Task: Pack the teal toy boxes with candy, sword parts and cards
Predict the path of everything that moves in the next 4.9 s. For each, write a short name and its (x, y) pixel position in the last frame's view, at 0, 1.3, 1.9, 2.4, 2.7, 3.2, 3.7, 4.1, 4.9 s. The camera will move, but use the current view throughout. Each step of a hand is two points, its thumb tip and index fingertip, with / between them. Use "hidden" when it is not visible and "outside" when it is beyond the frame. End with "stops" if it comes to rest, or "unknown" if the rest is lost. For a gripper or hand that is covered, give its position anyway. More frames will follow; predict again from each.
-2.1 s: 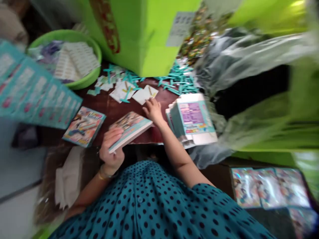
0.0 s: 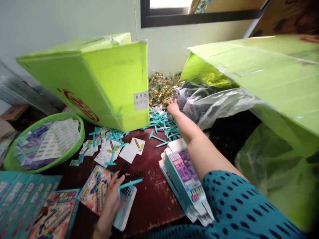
teal toy box: (104, 195) (104, 195) (100, 213) (105, 199) (102, 210) (105, 205) (107, 205) (109, 205) (114, 220)
black plastic sword part: (130, 181) (115, 206) (129, 227) (131, 203) (128, 202) (122, 201) (116, 200) hidden hidden
teal T-shaped sword part: (129, 185) (114, 222) (121, 225) (122, 204) hidden hidden hidden hidden hidden
bag of colorful candy: hidden hidden (140, 232) (140, 225) (133, 220) (123, 219) hidden hidden hidden
left hand: (124, 173)/(122, 169) (94, 207)/(107, 199) (118, 232)/(115, 208) (88, 227)/(96, 207) (117, 226)/(118, 206) (110, 218)/(113, 206) unknown

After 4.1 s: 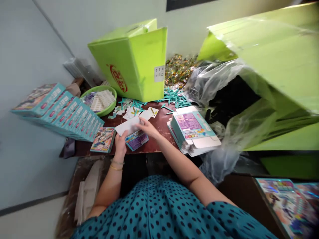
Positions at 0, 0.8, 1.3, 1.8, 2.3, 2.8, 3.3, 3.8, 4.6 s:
teal toy box: (134, 135) (136, 141) (136, 142) (136, 139) (104, 136) stops
teal toy box: (193, 127) (193, 127) (193, 127) (193, 127) (193, 127) (187, 124) (197, 123) (190, 111) (144, 158)
left hand: (127, 132)/(125, 129) (128, 138)/(131, 133) (129, 145)/(128, 138) (132, 146)/(125, 138) (131, 140)/(125, 134) (180, 129)/(177, 125) (187, 132)/(178, 122) (173, 124)/(172, 113) (138, 146)/(135, 137)
right hand: (137, 125)/(134, 118) (134, 135)/(128, 133) (138, 139)/(131, 135) (141, 135)/(135, 129) (186, 139)/(189, 134) (194, 125)/(203, 124) (197, 119)/(217, 122) (191, 122)/(210, 110) (153, 145)/(151, 142)

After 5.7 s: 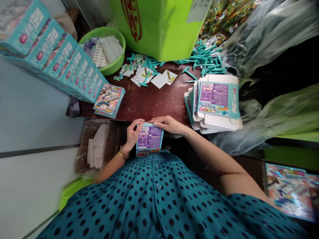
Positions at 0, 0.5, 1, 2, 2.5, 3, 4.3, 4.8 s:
teal toy box: (150, 139) (148, 130) (149, 111) (128, 93) (129, 104) (132, 105) (136, 103) (136, 103)
white square card: (159, 80) (159, 80) (159, 80) (158, 96) (157, 104) (167, 109) hidden hidden
black plastic sword part: hidden hidden hidden hidden hidden hidden (179, 75) (172, 83)
left hand: (141, 124)/(143, 124) (132, 114)/(137, 115) (154, 122)/(147, 110) (122, 89)/(121, 87) (122, 105)/(126, 102) (125, 102)/(129, 103) (158, 86)/(168, 92) (171, 80)/(174, 83)
right hand: (153, 126)/(147, 124) (157, 123)/(154, 111) (145, 91)/(143, 92) (139, 81)/(137, 81) (153, 115)/(157, 105) (170, 108)/(168, 109) (188, 86)/(184, 86) (209, 43)/(212, 42)

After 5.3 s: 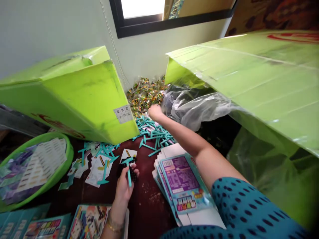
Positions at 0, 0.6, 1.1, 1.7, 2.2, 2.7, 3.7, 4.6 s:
teal toy box: (96, 224) (96, 224) (96, 224) (89, 224) (70, 225) (82, 216) (101, 209) (101, 208)
black plastic sword part: (133, 171) (130, 176) (135, 220) (148, 220) outside hidden hidden hidden
teal T-shaped sword part: (129, 171) (134, 179) (121, 213) outside outside outside outside outside
bag of colorful candy: hidden (137, 156) outside (149, 234) outside (101, 227) outside outside
left hand: (130, 166)/(132, 165) (130, 174)/(130, 172) (126, 226)/(131, 217) outside outside outside outside outside/(63, 226)
right hand: (140, 116)/(143, 116) (138, 155)/(137, 139) outside/(126, 228) (142, 236)/(146, 227) outside outside outside/(65, 233) outside

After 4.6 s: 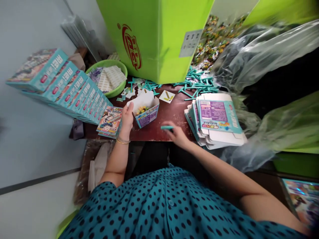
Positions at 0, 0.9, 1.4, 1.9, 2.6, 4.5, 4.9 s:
teal toy box: (146, 112) (152, 111) (151, 114) (149, 117) (152, 119) (110, 119) (110, 119)
teal toy box: (218, 118) (218, 118) (218, 118) (218, 118) (218, 118) (179, 136) (164, 153)
bag of colorful candy: (142, 110) (146, 114) (149, 116) hidden hidden hidden hidden
left hand: (132, 99)/(134, 100) (141, 99)/(142, 99) (146, 112)/(144, 108) (145, 111)/(148, 104) (151, 124)/(144, 116) unknown
right hand: (164, 129)/(160, 124) (143, 119)/(142, 114) (161, 103)/(155, 99) (152, 112)/(147, 108) (162, 115)/(156, 106) (188, 134)/(190, 117) (176, 138)/(172, 144)

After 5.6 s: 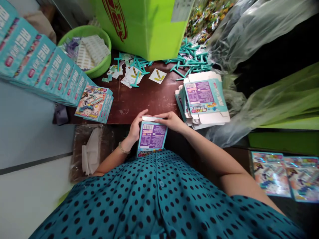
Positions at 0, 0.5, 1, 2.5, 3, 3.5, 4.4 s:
teal toy box: (152, 136) (148, 138) (132, 112) (128, 116) (131, 109) (133, 104) (133, 104)
left hand: (143, 118)/(148, 112) (139, 123)/(139, 120) (149, 121)/(144, 107) (119, 107)/(125, 109) unknown
right hand: (154, 121)/(151, 118) (155, 126)/(151, 118) (144, 84)/(144, 81) unknown

